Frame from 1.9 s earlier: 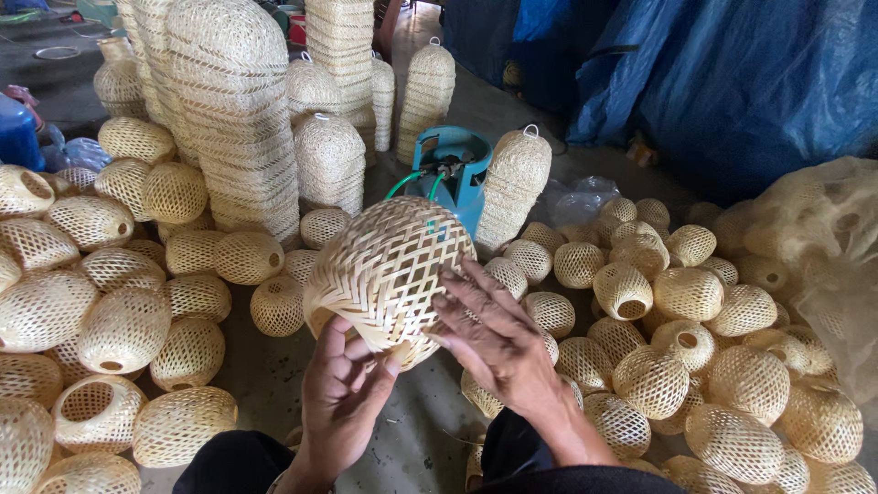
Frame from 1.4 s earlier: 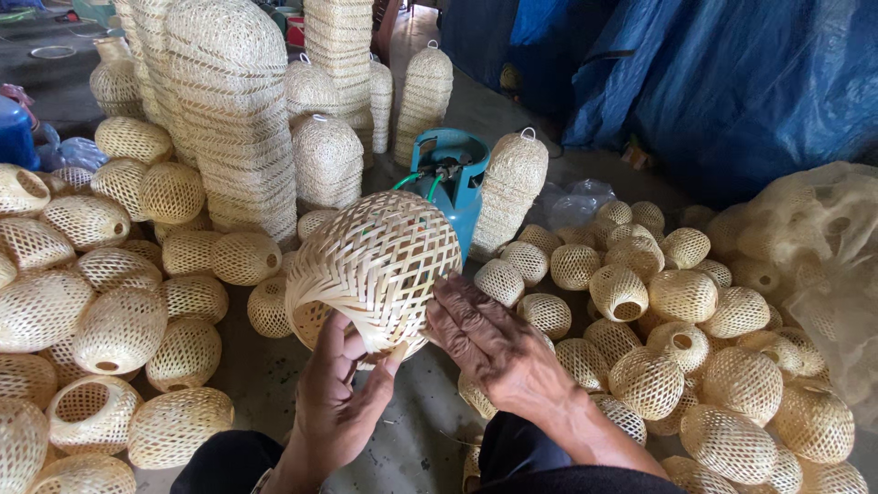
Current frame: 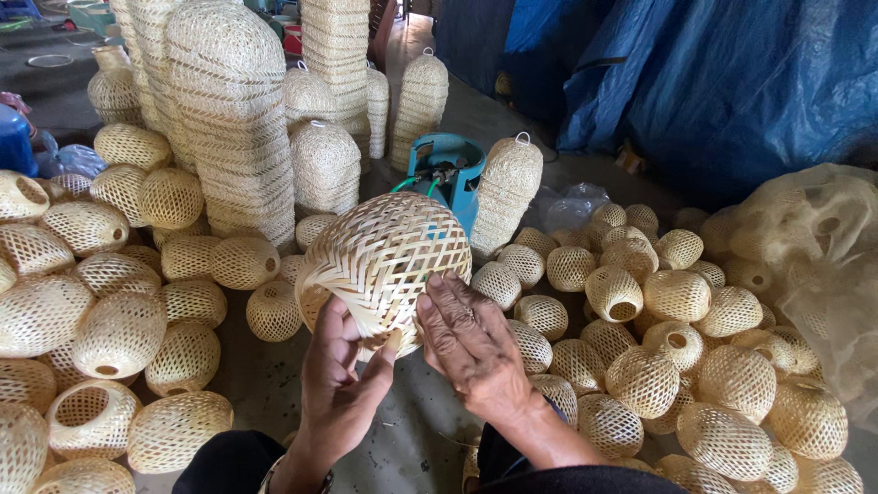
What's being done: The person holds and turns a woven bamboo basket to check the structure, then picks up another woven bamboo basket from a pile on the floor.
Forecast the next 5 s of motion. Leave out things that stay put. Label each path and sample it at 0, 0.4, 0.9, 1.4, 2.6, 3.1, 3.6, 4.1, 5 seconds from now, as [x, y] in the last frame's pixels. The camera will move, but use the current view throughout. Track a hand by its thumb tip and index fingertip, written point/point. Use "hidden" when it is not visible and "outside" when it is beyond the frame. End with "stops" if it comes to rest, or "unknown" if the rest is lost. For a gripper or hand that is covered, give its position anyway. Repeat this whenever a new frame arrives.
round woven bamboo basket: [384, 274] [382, 270] [384, 267] [364, 261] [366, 269] [382, 275] [397, 272] [403, 267] [405, 260]
left hand: [393, 353]/[366, 287] [385, 353]/[362, 285] [386, 349]/[363, 284] [380, 348]/[348, 277] [391, 352]/[366, 285] [389, 343]/[368, 283] [396, 327]/[383, 275] [405, 323]/[390, 266] [411, 327]/[392, 266]
right hand: [429, 331]/[427, 296] [425, 320]/[423, 291] [430, 325]/[422, 298] [460, 325]/[416, 311] [440, 328]/[414, 308] [426, 340]/[414, 306] [425, 327]/[427, 296] [431, 318]/[433, 289] [442, 321]/[445, 286]

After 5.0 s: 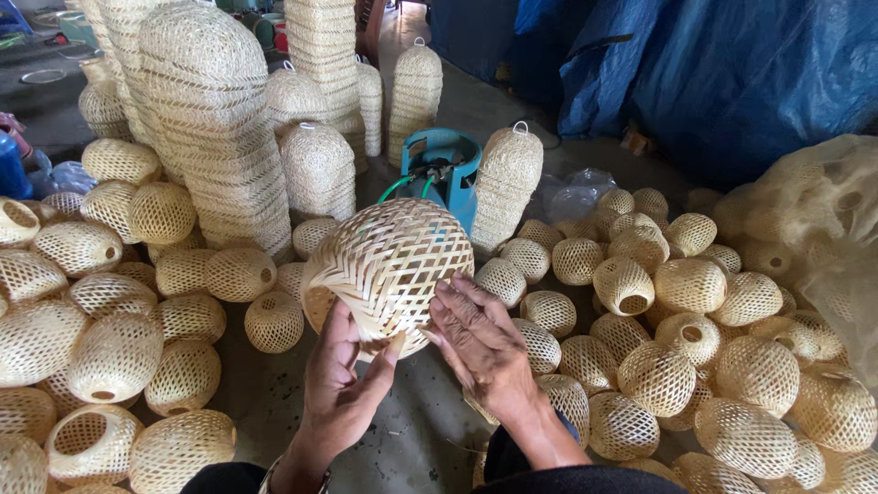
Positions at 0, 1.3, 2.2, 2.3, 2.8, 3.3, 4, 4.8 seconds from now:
round woven bamboo basket: [388, 277] [377, 282] [367, 281] [367, 282] [378, 279] [379, 274] [381, 274] [362, 272]
left hand: [398, 349]/[374, 285] [400, 358]/[364, 281] [393, 359]/[350, 290] [395, 358]/[349, 291] [392, 349]/[371, 283] [389, 349]/[364, 280] stops
right hand: [432, 339]/[432, 303] [452, 341]/[435, 313] [438, 361]/[427, 324] [432, 360]/[420, 320] [425, 346]/[430, 320] [430, 349]/[426, 321] [442, 345]/[426, 317] [426, 351]/[418, 315]

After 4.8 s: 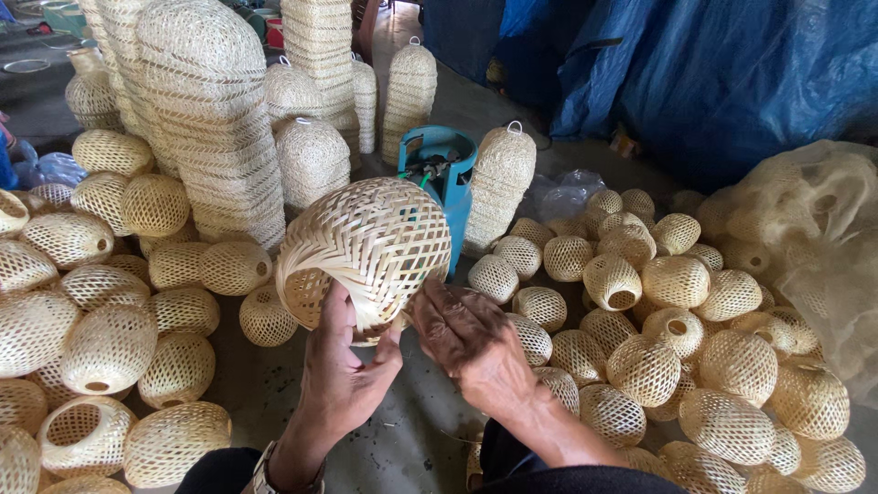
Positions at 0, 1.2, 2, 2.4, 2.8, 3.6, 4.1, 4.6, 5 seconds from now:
round woven bamboo basket: [365, 259] [389, 258] [385, 256] [387, 263] [390, 272] [367, 252] [364, 249] [358, 245] [367, 250]
left hand: [394, 336]/[361, 268] [374, 329]/[355, 271] [378, 335]/[352, 275] [378, 331]/[360, 277] [377, 325]/[368, 278] [372, 334]/[348, 273] [372, 332]/[345, 271] stops
right hand: [426, 338]/[419, 302] [421, 329]/[413, 304] [417, 344]/[408, 317] [413, 346]/[406, 318] [423, 345]/[403, 317] [426, 325]/[405, 304] [443, 330]/[414, 303] [446, 327]/[410, 300] [420, 329]/[413, 297]

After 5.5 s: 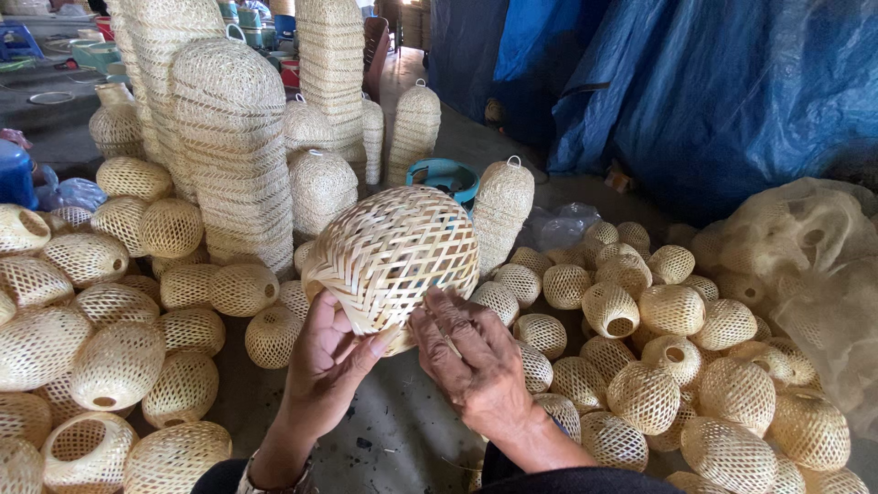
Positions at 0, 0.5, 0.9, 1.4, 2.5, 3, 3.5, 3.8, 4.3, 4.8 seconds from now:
round woven bamboo basket: [391, 268] [391, 270] [403, 266] [408, 268] [366, 243] [365, 245] [367, 247] [370, 255] [366, 254] [366, 263]
left hand: [384, 337]/[370, 281] [385, 333]/[370, 280] [385, 327]/[376, 283] [392, 335]/[386, 278] [402, 347]/[390, 317] [409, 349]/[400, 326] [393, 345]/[380, 306] [389, 344]/[376, 300] [392, 339]/[384, 299] [391, 338]/[386, 302]
right hand: [425, 340]/[420, 311] [421, 337]/[419, 309] [422, 333]/[421, 304] [425, 336]/[425, 308] [431, 363]/[432, 328] [428, 339]/[433, 332] [437, 332]/[436, 318] [435, 327]/[431, 299] [455, 320]/[430, 294] [453, 332]/[427, 298]

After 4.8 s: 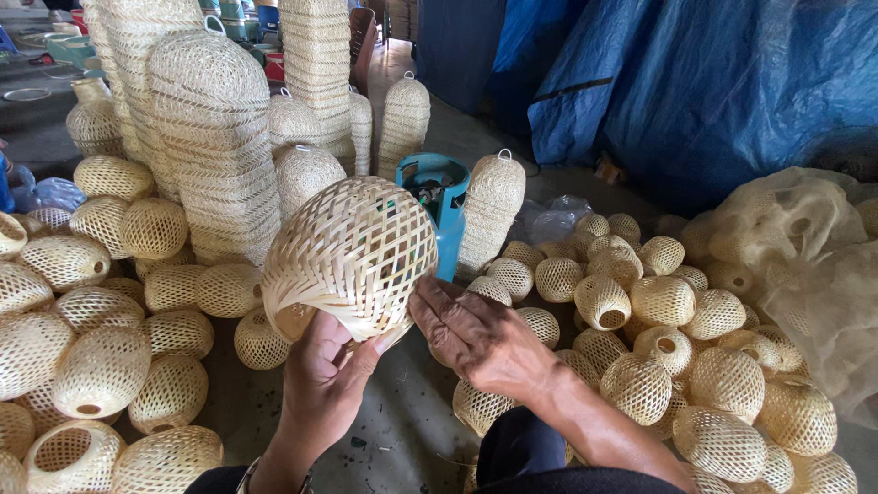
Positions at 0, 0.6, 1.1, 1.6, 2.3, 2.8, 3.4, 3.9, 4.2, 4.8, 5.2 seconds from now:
round woven bamboo basket: [351, 262] [360, 263] [366, 258] [363, 258] [357, 254] [353, 252] [348, 255] [365, 271] [360, 266] [367, 261] [372, 266]
left hand: [378, 338]/[372, 301] [382, 335]/[371, 277] [379, 329]/[373, 283] [369, 337]/[362, 291] [366, 343]/[361, 300] [364, 345]/[364, 304] [365, 343]/[365, 307] [353, 339]/[351, 289] [353, 339]/[349, 296] [370, 352]/[349, 296] [371, 342]/[354, 298]
right hand: [441, 331]/[414, 297] [426, 322]/[414, 300] [422, 335]/[402, 315] [420, 341]/[406, 315] [411, 356]/[407, 320] [402, 356]/[403, 318] [403, 353]/[402, 318] [393, 364]/[415, 315] [380, 371]/[390, 320] [405, 369]/[394, 327] [411, 359]/[392, 333]

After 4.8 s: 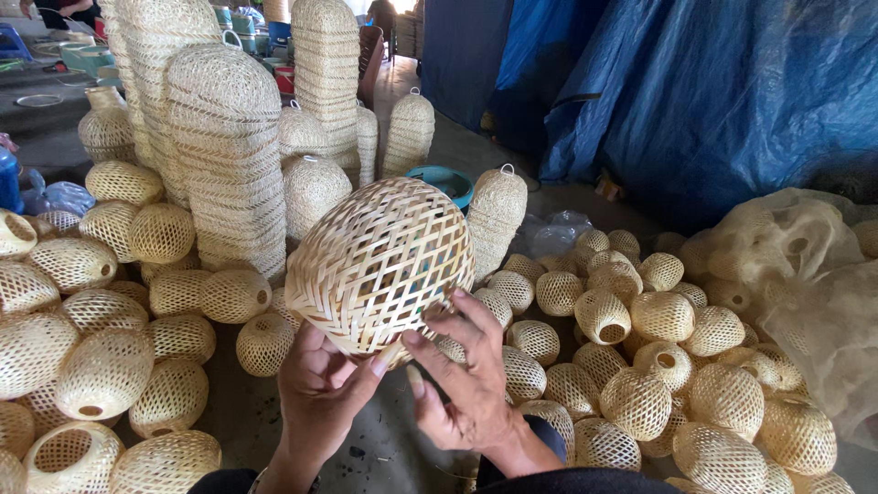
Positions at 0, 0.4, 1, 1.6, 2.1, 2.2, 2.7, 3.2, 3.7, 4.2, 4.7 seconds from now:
round woven bamboo basket: [380, 270] [384, 276] [382, 273] [375, 273] [378, 274] [378, 277] [382, 278] [368, 265] [361, 267] stops
left hand: [380, 360]/[361, 304] [381, 351]/[365, 307] [378, 360]/[361, 306] [380, 359]/[358, 310] [376, 353]/[355, 303] [371, 349]/[358, 301] [369, 345]/[360, 296] [378, 352]/[352, 299] [377, 355]/[351, 301] [388, 357]/[352, 300] [384, 352]/[341, 290]
right hand: [416, 378]/[406, 336] [420, 368]/[403, 342] [425, 371]/[403, 347] [424, 372]/[398, 342] [422, 368]/[405, 334] [422, 367]/[406, 333] [430, 359]/[402, 319] [421, 364]/[394, 329] [415, 369]/[401, 326] stops

